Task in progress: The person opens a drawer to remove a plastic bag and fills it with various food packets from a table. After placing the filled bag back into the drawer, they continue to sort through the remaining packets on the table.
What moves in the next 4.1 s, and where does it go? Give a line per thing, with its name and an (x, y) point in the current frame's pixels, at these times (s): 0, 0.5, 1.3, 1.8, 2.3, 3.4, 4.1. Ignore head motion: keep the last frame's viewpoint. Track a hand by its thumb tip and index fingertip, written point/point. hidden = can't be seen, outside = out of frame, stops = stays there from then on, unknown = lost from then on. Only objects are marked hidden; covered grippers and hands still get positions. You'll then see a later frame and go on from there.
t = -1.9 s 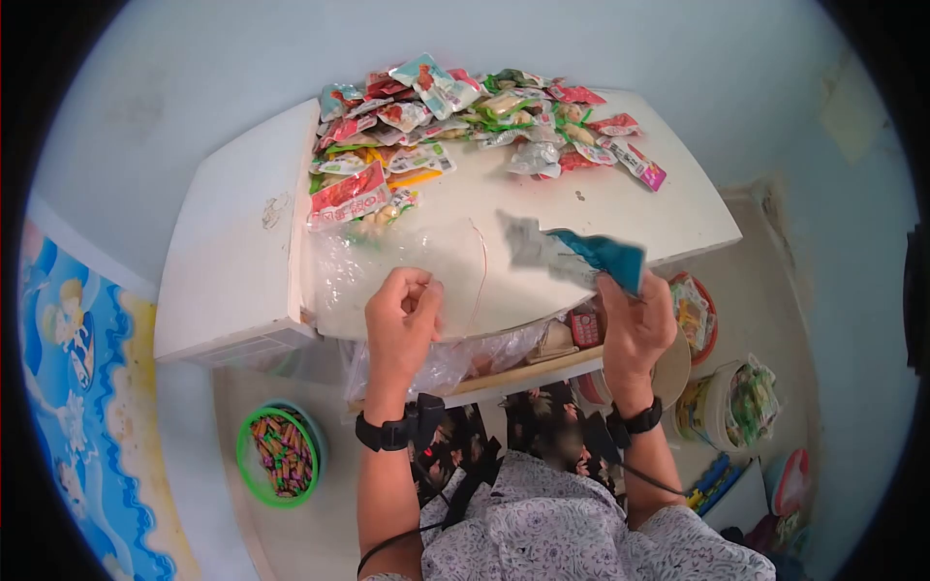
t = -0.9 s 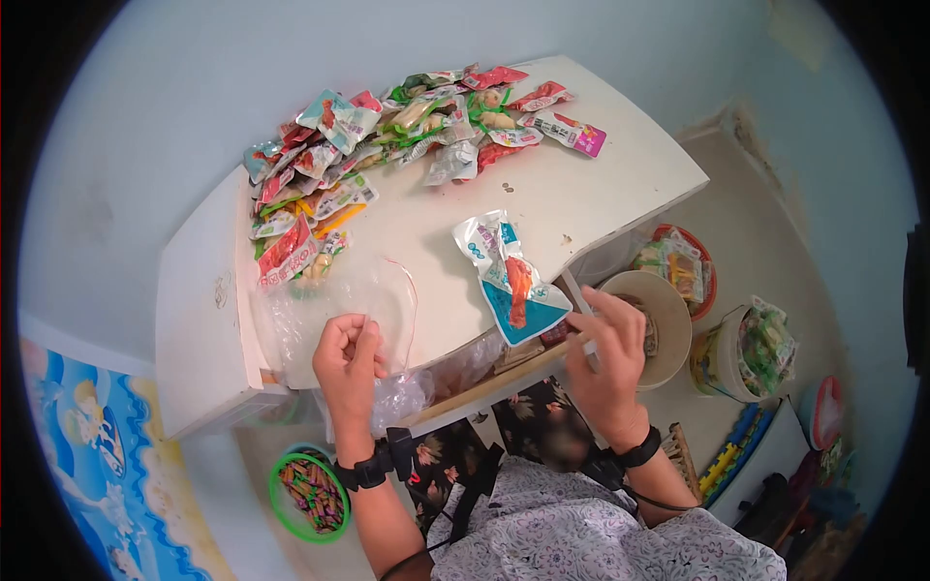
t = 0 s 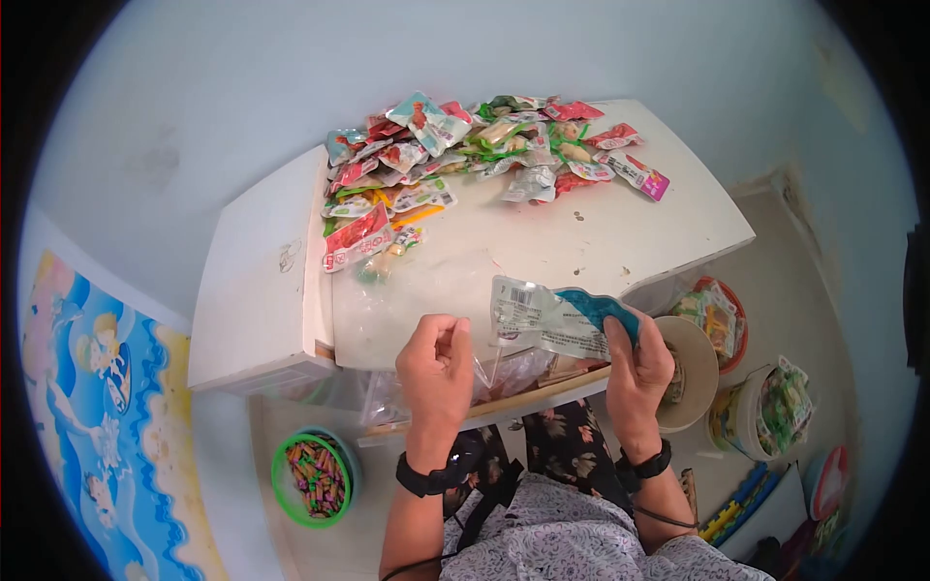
dark teal and silver snack packet: (564, 318) (568, 326) (556, 315) (556, 315) (573, 305) (535, 310) (446, 324)
left hand: (460, 323)/(458, 332) (458, 318)/(458, 323) (459, 315)/(458, 319) (459, 316)/(459, 320) (462, 317)/(460, 320) (470, 324)/(465, 327) (479, 313)/(472, 313)
right hand: (612, 327)/(610, 310) (558, 377)/(548, 361) (544, 384)/(538, 366) (547, 384)/(541, 366) (592, 364)/(583, 337) (584, 307)/(586, 310) (502, 317)/(509, 304)

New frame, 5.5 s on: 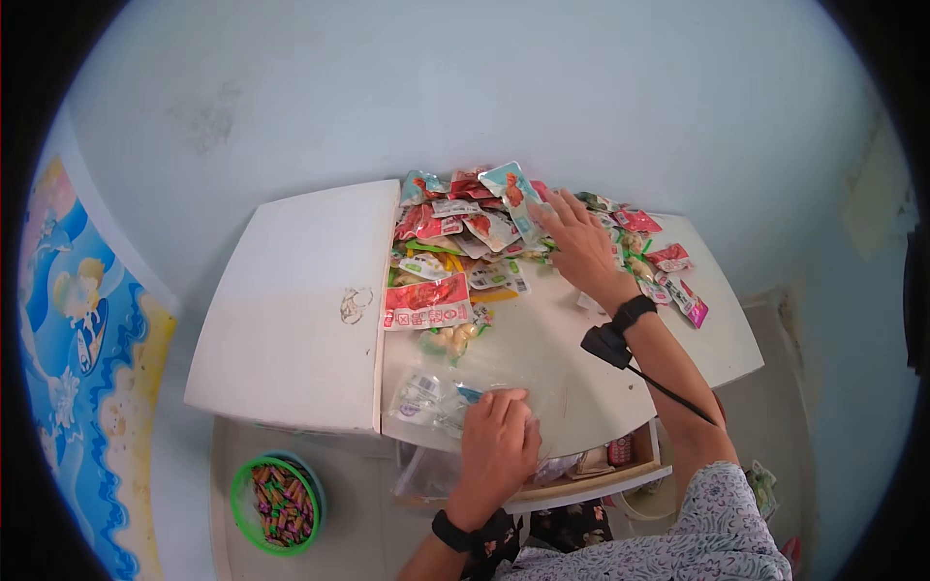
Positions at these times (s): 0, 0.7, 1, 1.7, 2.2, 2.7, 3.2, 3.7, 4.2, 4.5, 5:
clear plastic zip bag: (472, 407) (492, 414) (491, 417) (529, 428) (510, 410) (540, 413) (564, 426) (550, 418) (547, 445) (559, 444) (553, 433)
dark teal and silver snack packet: (450, 405) (465, 410) (471, 424) (509, 450) (493, 439) hidden hidden hidden (551, 445) (561, 454) (541, 445)
light teal and silver snack packet: (516, 200) (618, 358) (630, 436) (529, 410) (504, 389) (558, 408) (591, 405) (626, 405) (624, 375) (604, 371) (643, 381)
left hand: (532, 424)/(525, 420) (533, 428)/(529, 426) (563, 434)/(561, 430) (611, 454)/(613, 447) (586, 444)/(586, 431) (542, 418)/(539, 412) (601, 405)/(588, 404) (550, 394)/(536, 408) (539, 411)/(526, 426) (566, 419)/(554, 428) (583, 439)/(568, 435)
right hand: (564, 243)/(538, 208) (669, 387)/(655, 380) (673, 454)/(659, 449) (587, 432)/(580, 421) (567, 405)/(570, 404) (622, 430)/(622, 423) (610, 426)/(614, 406) (683, 414)/(686, 403) (646, 327)/(647, 297) (630, 378)/(657, 356) (665, 406)/(676, 402)

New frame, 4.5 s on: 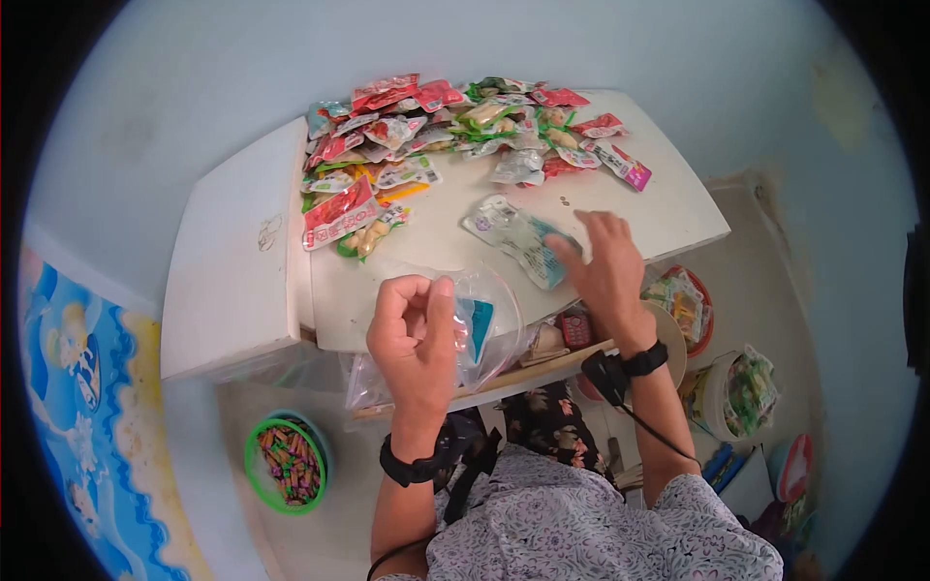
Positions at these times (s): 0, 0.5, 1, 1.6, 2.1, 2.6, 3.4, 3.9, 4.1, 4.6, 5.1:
clear plastic zip bag: (448, 312) (445, 303) (448, 306) (474, 314) (469, 300) (468, 294) (458, 279) (463, 273) stops
light teal and silver snack packet: (520, 240) (561, 242) (593, 300) (487, 298) (475, 272) (465, 260) (449, 258) stops
magenta snack packet with silver back: (519, 164) (519, 164) (519, 164) (519, 164) (519, 164) (519, 164) (521, 168) (587, 144) (600, 158) (622, 197) (591, 209)
left hand: (446, 283)/(439, 296) (484, 307)/(466, 304) (487, 301)/(477, 300) (563, 295)/(559, 285) (450, 321)/(429, 295) (458, 320)/(446, 280) (451, 317)/(448, 282) (449, 316)/(447, 282) (456, 314)/(443, 272) (498, 338)/(487, 306) (401, 283)/(397, 265)
right hand: (552, 243)/(580, 216) (597, 268)/(612, 263) (637, 315)/(652, 313) (537, 299)/(545, 287) (525, 261)/(533, 256) (511, 252)/(523, 246) (557, 191)/(545, 164) (625, 144)/(616, 134) (660, 163)/(648, 152) (665, 221)/(653, 206) (622, 228)/(616, 215)

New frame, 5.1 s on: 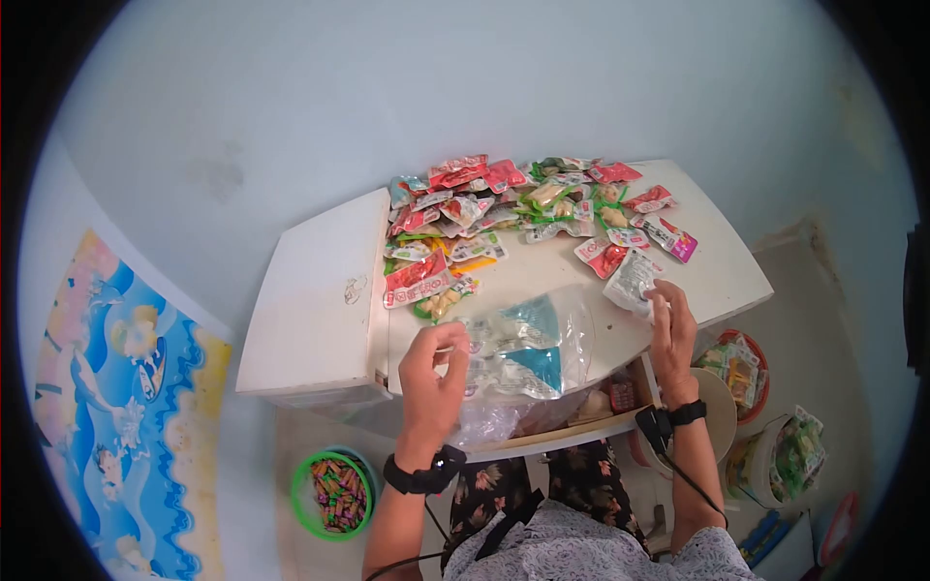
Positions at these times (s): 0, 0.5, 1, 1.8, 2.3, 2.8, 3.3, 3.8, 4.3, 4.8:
light teal and silver snack packet: (408, 189) (408, 189) (410, 184) (417, 181) (564, 329) (565, 400) (503, 420) (631, 356) (634, 338) (637, 429)
left hand: (464, 344)/(462, 329) (382, 203)/(381, 200) (397, 187)/(389, 174) (403, 171)/(402, 178) (502, 336)/(508, 332) (530, 423)/(536, 404) (511, 429)/(494, 399) (551, 398)/(517, 357) (623, 405)/(595, 371) (599, 437)/(607, 419)
right hand: (660, 300)/(655, 288) (678, 289)/(671, 280) (682, 291)/(674, 280) (680, 291)/(672, 284) (640, 337)/(634, 311) (604, 428)/(604, 406) (586, 439)/(578, 398) (669, 393)/(680, 371) (661, 394)/(667, 379) (662, 408)/(661, 387)

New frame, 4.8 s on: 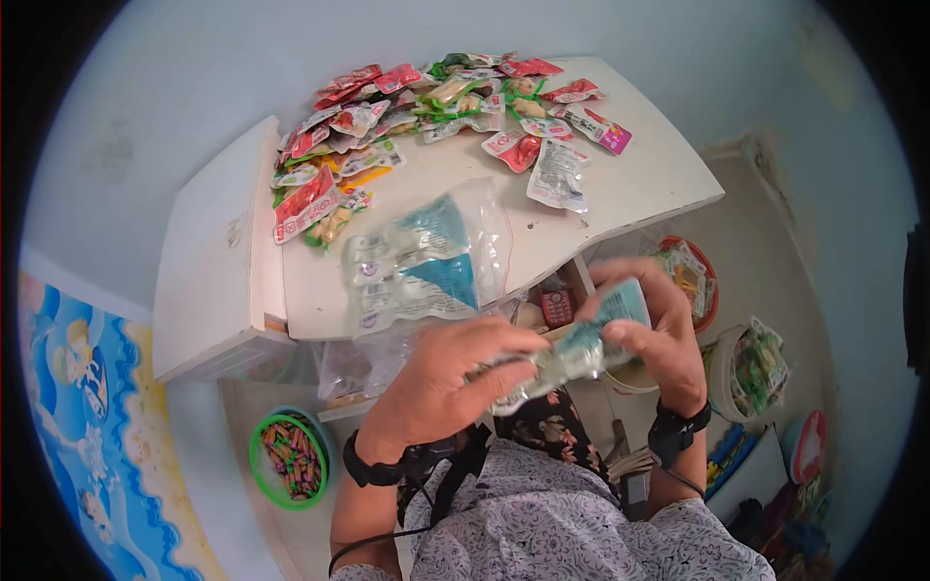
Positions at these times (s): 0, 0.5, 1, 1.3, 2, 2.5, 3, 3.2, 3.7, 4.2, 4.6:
clear plastic zip bag: (427, 259) (427, 259) (420, 268) (419, 268) (409, 273) stops
dark teal and silver snack packet: (417, 293) (417, 293) (394, 304) stops
light teal and silver snack packet: (410, 238) (410, 238) (401, 243) (397, 244) (385, 246) (397, 247) stops
light teal and silver snack packet: (578, 349) (594, 242) (511, 260) (445, 268) (376, 294) (403, 287) stops
magenta snack packet with silver back: hidden hidden hidden hidden hidden hidden hidden hidden hidden (485, 126) (489, 173)
white and silver snack packet: hidden hidden hidden hidden hidden hidden hidden hidden hidden (405, 129) (422, 151)
left hand: (527, 366)/(535, 340) (500, 262)/(466, 255) (492, 253)/(481, 255) (500, 266)/(489, 272) (444, 250)/(434, 230) (343, 142)/(335, 133) (386, 135)/(384, 84) (366, 131)/(377, 88) (354, 112)/(364, 83) (498, 156)/(496, 115) (370, 111)/(361, 108)
right hand: (608, 321)/(603, 294) (644, 232)/(638, 236) (526, 236)/(526, 245) (476, 261)/(458, 250) (490, 235)/(476, 231) (582, 202)/(573, 200) (582, 199)/(575, 204) (580, 204)/(578, 203) stops

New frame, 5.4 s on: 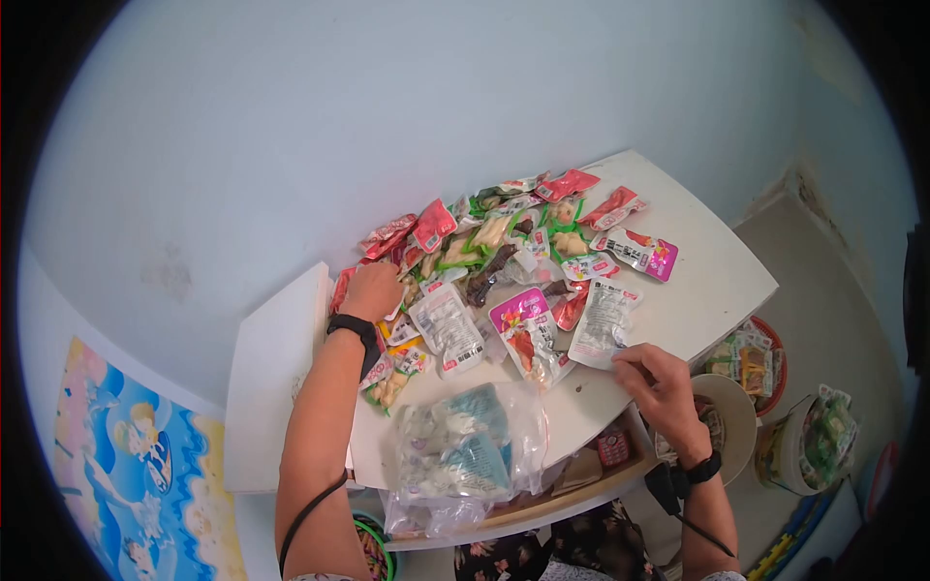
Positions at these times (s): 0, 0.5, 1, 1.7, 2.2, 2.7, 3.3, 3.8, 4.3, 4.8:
small pinkish red snack packet: (432, 225) (440, 235) (432, 251) hidden hidden hidden hidden (391, 305) (387, 287) (410, 272)
green-edged clear snack packet: (493, 231) (493, 231) (493, 231) (493, 231) (564, 226) (568, 233) stops
left hand: (396, 286)/(390, 278) (457, 223)/(433, 209) (454, 286)/(457, 265) (463, 252)/(453, 240) (540, 226)/(536, 200) (443, 259)/(455, 257) (471, 267)/(482, 246) (430, 269)/(436, 235) (378, 400)/(367, 319) (403, 324)/(409, 268)

